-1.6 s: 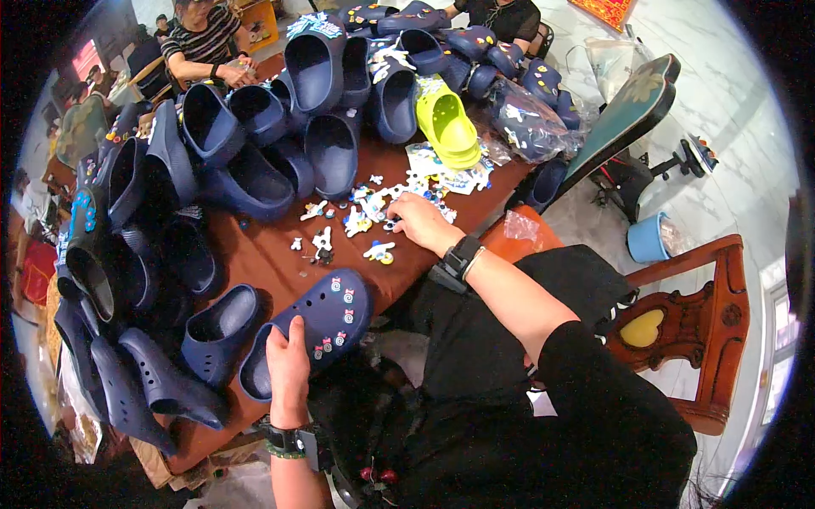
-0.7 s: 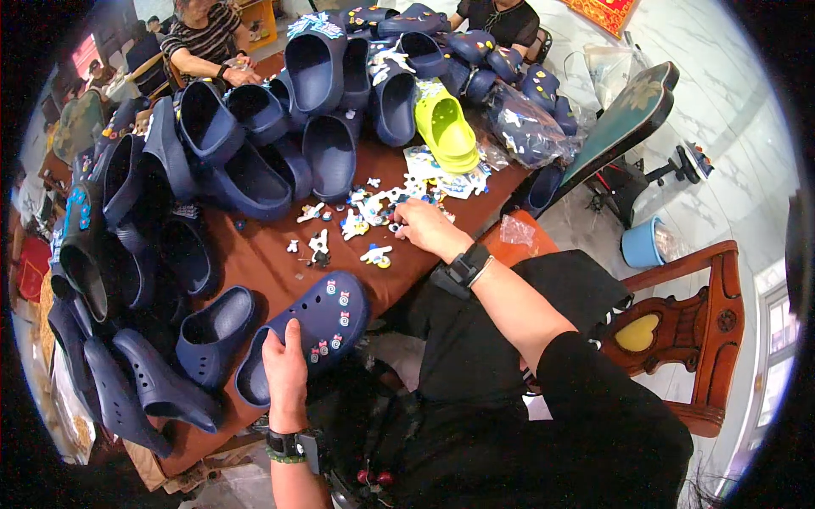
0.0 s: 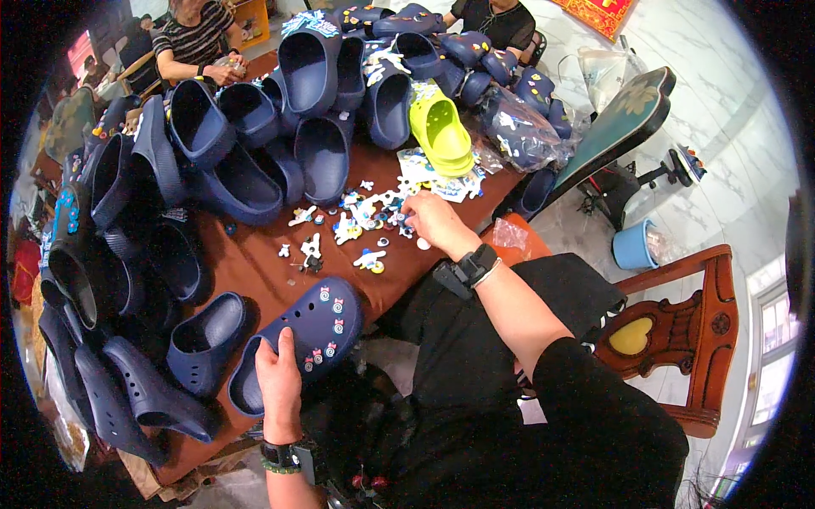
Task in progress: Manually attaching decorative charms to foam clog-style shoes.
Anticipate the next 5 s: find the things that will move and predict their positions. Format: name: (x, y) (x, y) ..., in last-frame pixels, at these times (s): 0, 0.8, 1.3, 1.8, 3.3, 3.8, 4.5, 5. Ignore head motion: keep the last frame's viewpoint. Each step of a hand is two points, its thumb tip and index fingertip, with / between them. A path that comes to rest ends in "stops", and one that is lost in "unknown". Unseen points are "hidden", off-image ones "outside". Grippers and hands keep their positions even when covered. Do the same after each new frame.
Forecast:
small pink and blue charm: hidden hidden (390, 219) (391, 218) hidden (312, 309) stops
right hand: (409, 223)/(407, 215) (398, 222)/(395, 209) (395, 223)/(391, 214) (397, 221)/(395, 213) (317, 311)/(306, 285) (431, 210)/(434, 203) (451, 214)/(452, 211) (417, 213)/(418, 210)

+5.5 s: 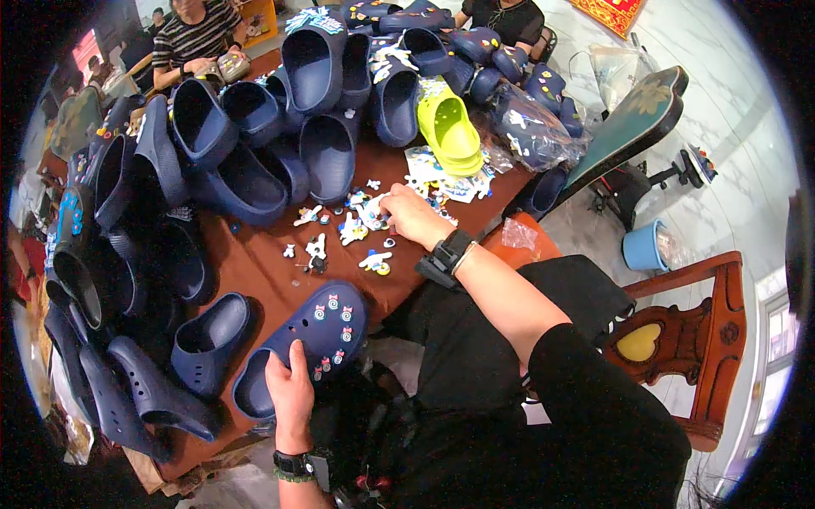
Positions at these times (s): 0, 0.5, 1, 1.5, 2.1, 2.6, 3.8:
navy foam clog with charms: (303, 347) (302, 347) (297, 356) (296, 361) (306, 357) (305, 363) (298, 379)
small pink and blue charm: (320, 312) (322, 308) hidden hidden (326, 323) (332, 333) hidden
small pink and blue charm: (383, 211) (362, 230) (309, 325) (311, 330) (312, 335) (319, 343) hidden
left hand: (295, 343)/(297, 343) (299, 339)/(299, 341) (306, 345)/(303, 343) (312, 353)/(309, 347) (299, 356)/(305, 354) (301, 361)/(309, 360) (331, 376)/(317, 352)
right hand: (392, 219)/(387, 213) (367, 243)/(361, 236) (316, 325)/(311, 318) (317, 336)/(310, 317) (312, 261)/(309, 253) (320, 217)/(321, 214) (301, 346)/(288, 335)

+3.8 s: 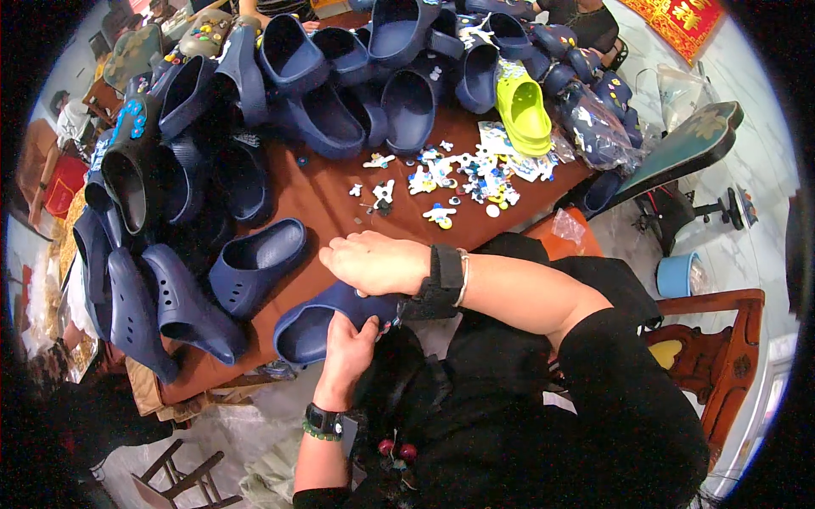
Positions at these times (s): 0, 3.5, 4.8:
navy foam clog with charms: (341, 314) (262, 165) (160, 92)
left hand: (375, 317)/(366, 291) (236, 257)/(224, 288) (288, 275)/(282, 259)
right hand: (355, 279)/(345, 266) (747, 272)/(759, 248) (456, 332)/(447, 325)

